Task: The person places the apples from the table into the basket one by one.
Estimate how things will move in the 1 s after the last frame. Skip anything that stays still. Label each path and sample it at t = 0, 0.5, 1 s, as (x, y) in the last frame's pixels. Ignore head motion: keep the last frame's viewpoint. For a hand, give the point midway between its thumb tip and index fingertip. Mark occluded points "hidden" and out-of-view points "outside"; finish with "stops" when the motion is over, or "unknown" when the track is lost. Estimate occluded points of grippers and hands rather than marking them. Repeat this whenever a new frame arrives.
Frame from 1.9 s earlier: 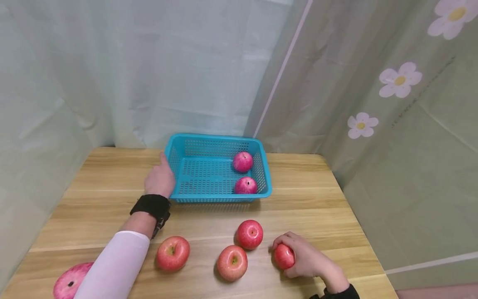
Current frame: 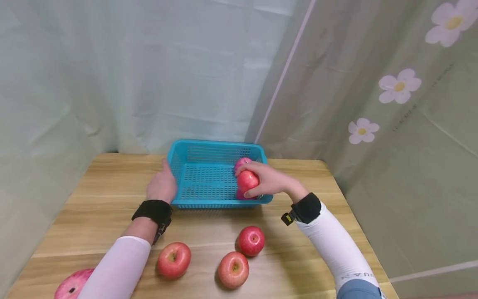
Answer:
red apple: (248, 181) (238, 176) (232, 173)
right hand: (234, 188) (223, 181) (217, 177)

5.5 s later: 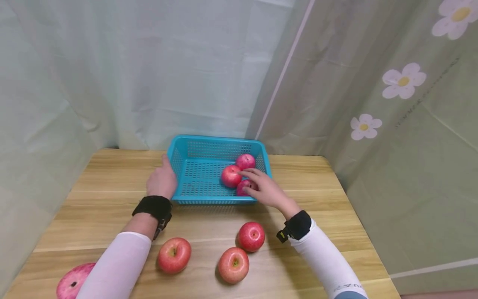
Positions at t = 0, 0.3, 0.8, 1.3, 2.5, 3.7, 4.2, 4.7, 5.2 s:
right hand: (233, 182) (234, 182) (246, 195) (250, 229) (235, 243) (234, 246) (236, 246) (238, 240) (240, 236)

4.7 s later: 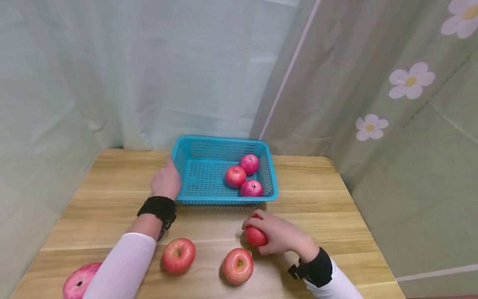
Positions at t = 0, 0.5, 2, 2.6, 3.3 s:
deep red apple: (257, 233) (258, 229) (253, 228) (248, 215) (242, 195)
right hand: (243, 241) (244, 237) (236, 237) (232, 224) (226, 205)

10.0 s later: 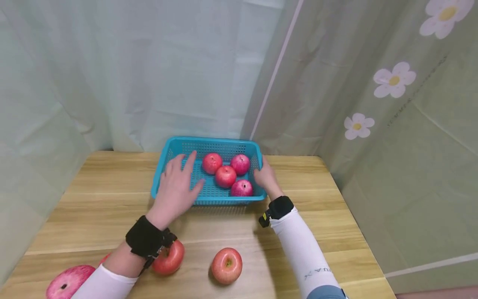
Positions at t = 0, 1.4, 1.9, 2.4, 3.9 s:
pale orange-red apple: (226, 266) (229, 266) (228, 266) (228, 264) (209, 178)
left hand: (190, 167) (230, 277) (228, 273) (228, 270) (212, 181)

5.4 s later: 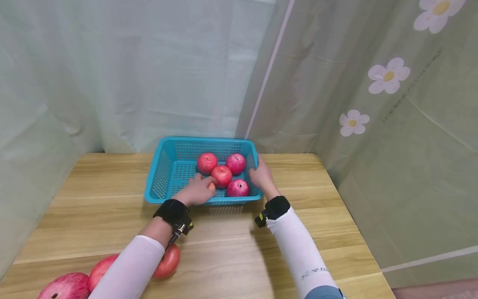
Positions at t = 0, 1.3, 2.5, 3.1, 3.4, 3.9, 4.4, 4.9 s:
left hand: (207, 187) (206, 183) (203, 185) (183, 235) (176, 254) (170, 259) (167, 262) (166, 261)

